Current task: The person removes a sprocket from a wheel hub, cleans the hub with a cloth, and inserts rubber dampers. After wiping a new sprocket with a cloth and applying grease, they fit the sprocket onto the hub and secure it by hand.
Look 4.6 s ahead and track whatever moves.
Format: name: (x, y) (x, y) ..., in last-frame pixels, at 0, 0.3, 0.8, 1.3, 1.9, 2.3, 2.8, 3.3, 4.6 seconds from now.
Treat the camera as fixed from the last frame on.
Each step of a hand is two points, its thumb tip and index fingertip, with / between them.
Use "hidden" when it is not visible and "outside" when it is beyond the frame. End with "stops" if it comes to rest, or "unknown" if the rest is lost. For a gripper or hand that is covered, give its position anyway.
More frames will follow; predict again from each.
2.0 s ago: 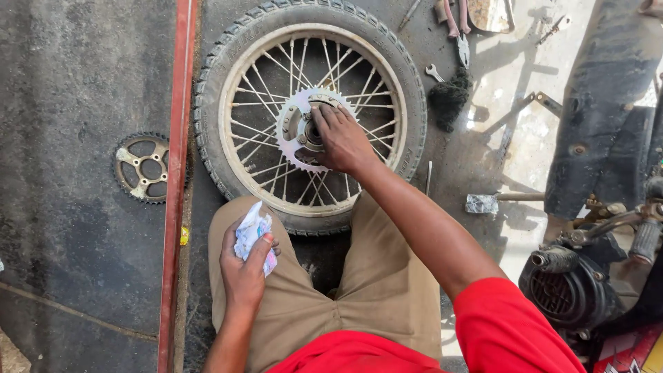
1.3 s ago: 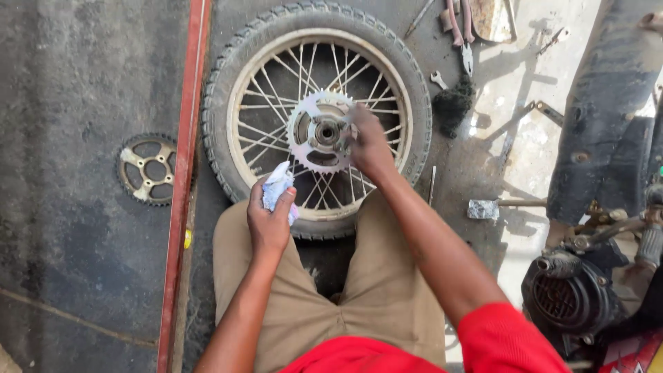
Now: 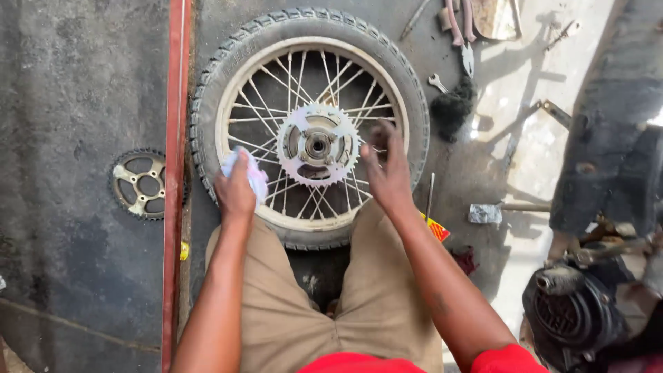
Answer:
crumpled white and blue cloth: (247, 176) (304, 271) outside (329, 257) (320, 148) (311, 280) (307, 271) outside outside
left hand: (249, 161)/(261, 169) (277, 261)/(293, 230) outside (292, 332)/(310, 285) (262, 280)/(278, 258) (326, 306)/(307, 270) (291, 247)/(300, 231) outside/(348, 362) outside
right hand: (357, 153)/(375, 126) (305, 298)/(306, 260) (352, 359)/(290, 363) (341, 268)/(334, 251) (318, 165)/(312, 150) (344, 252)/(313, 250) (341, 270)/(321, 240) outside/(349, 342) (316, 203)/(322, 137)

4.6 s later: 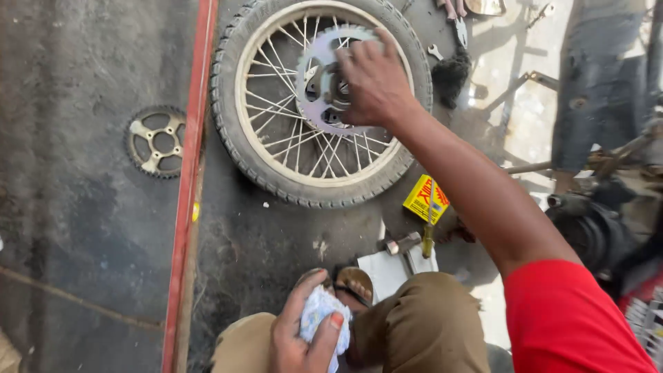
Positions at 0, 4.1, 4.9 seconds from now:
silver sprocket with hub carrier: (342, 81) hidden outside

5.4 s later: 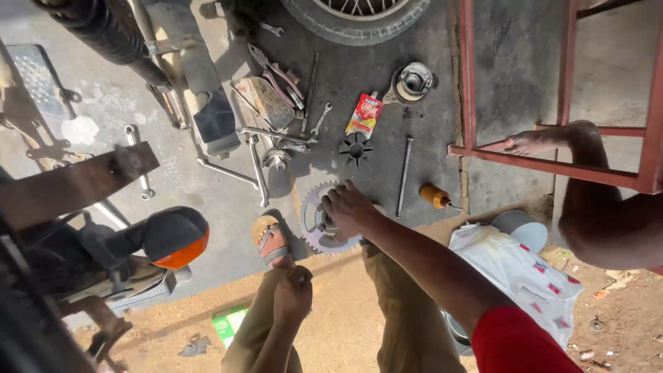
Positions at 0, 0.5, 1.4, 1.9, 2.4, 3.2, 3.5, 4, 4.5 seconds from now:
silver sprocket with hub carrier: (331, 217) (299, 183) (300, 186) (303, 184) (300, 177) (257, 179) (262, 187) (287, 192) (281, 175)
crumpled white and blue cloth: hidden (266, 185) (375, 265) hidden hidden hidden (381, 265) stops
short metal axle sleeve: (296, 99) (296, 99) (296, 99) (298, 106) (335, 144) (325, 143) (297, 192) (301, 192) (263, 185)
left hand: (305, 280)/(307, 281) (262, 183)/(260, 175) (287, 199)/(276, 190) (303, 197)/(282, 186) (313, 185)/(287, 173) (266, 188)/(268, 178) (266, 192)/(274, 171) (275, 208)/(283, 173) (286, 187)/(281, 168)
right hand: (339, 229)/(332, 201) (296, 179)/(285, 172) (392, 274)/(381, 270) (299, 113)/(302, 108) (342, 148)/(340, 140) (348, 147)/(347, 138) (311, 192)/(310, 184) (305, 193)/(311, 156) (304, 179)/(288, 134)

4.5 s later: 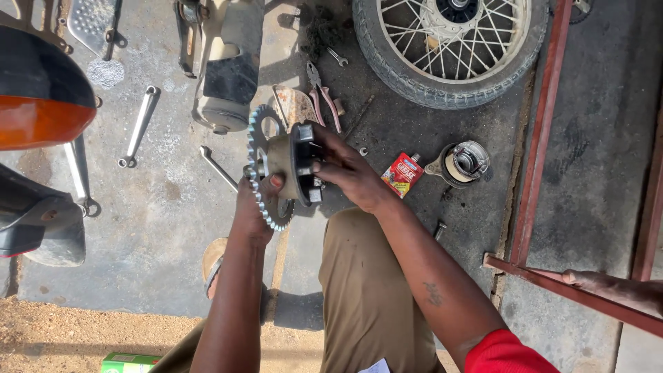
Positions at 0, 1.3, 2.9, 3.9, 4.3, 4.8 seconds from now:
silver sprocket with hub carrier: (280, 166) (351, 173) hidden (239, 220) (257, 230) (245, 252)
crumpled white and blue cloth: (376, 368) hidden (417, 218) (296, 243) (310, 264) (300, 284)
short metal axle sleeve: (252, 170) hidden hidden (214, 230) (219, 241) (211, 257)
left hand: (279, 180)/(285, 165) (323, 187)/(323, 177) unknown
right hand: (308, 176)/(313, 123) (409, 146)/(379, 152) (407, 209)/(418, 181) (296, 256)/(275, 178) (312, 261)/(289, 204) (289, 249)/(270, 216)

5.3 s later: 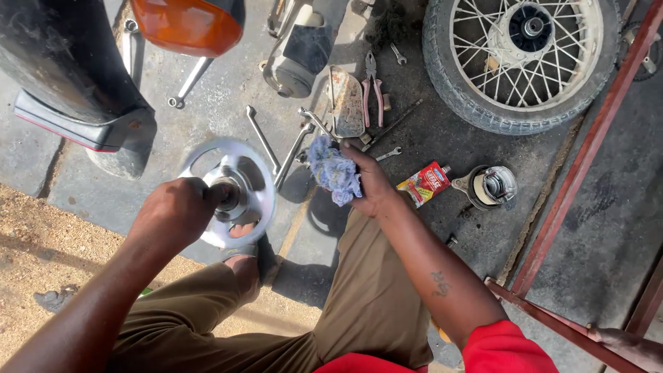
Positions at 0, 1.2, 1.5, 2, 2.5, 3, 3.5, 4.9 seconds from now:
silver sprocket with hub carrier: (228, 193) (221, 186) (216, 185) (215, 175) (222, 175) (235, 179) (255, 197) (327, 146)
crumpled white and blue cloth: (334, 170) (321, 177) (332, 180) (225, 232) (222, 216) (221, 231) (231, 245) (216, 213)
short metal axle sleeve: (222, 195) (215, 190) (210, 188) hidden hidden hidden hidden (301, 146)
left hand: (224, 191)/(206, 210) (213, 184)/(211, 216) (204, 180)/(207, 208) (207, 174)/(231, 187) (215, 190)/(232, 188) (225, 178)/(239, 206) (247, 197)/(238, 224) (227, 188)/(232, 178)
right hand: (344, 146)/(326, 144) (316, 164)/(318, 139) (330, 165)/(326, 161) (242, 248)/(231, 216) (245, 253)/(240, 222) (271, 177)/(286, 131) (273, 177)/(280, 154) (332, 148)/(338, 128)

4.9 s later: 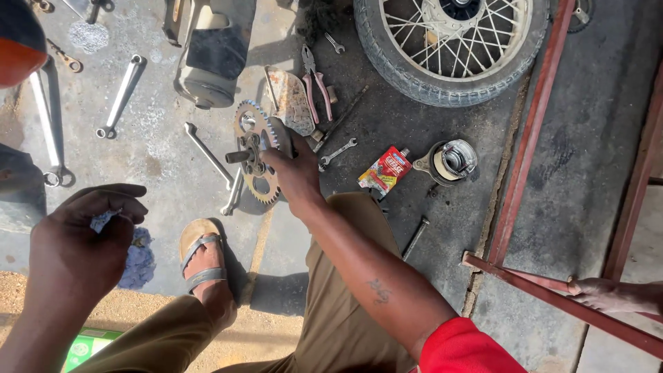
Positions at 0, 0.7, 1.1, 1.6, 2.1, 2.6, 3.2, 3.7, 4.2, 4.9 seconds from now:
silver sprocket with hub carrier: (261, 152) (396, 137) (345, 202) (346, 193) stops
crumpled white and blue cloth: (129, 254) (248, 157) hidden hidden hidden hidden hidden (225, 216) stops
short metal axle sleeve: (238, 156) (381, 135) (342, 209) (343, 198) (349, 200) (349, 200) (349, 200) (349, 200) (349, 200) hidden
dark greasy rag: (321, 18) (321, 18) (321, 18) (321, 18) (321, 18) (325, 21) (316, 146) (303, 156) (293, 159) (268, 165)
left hand: (139, 222)/(145, 210) (290, 157)/(292, 155) (288, 195)/(287, 187) (224, 214)/(216, 206) (226, 226)/(222, 219) (261, 247)/(253, 224) (268, 222)/(256, 206) (260, 184)/(252, 173) (262, 176)/(259, 168) (274, 166)/(283, 163)
right hand: (264, 153)/(269, 131) (418, 137)/(422, 134) (358, 186)/(355, 182) (350, 174)/(352, 176) (336, 117)/(350, 106) (346, 28)/(350, 26) (316, 142)/(322, 124) (306, 152)/(304, 138) (292, 160)/(284, 141) (269, 165)/(266, 155)

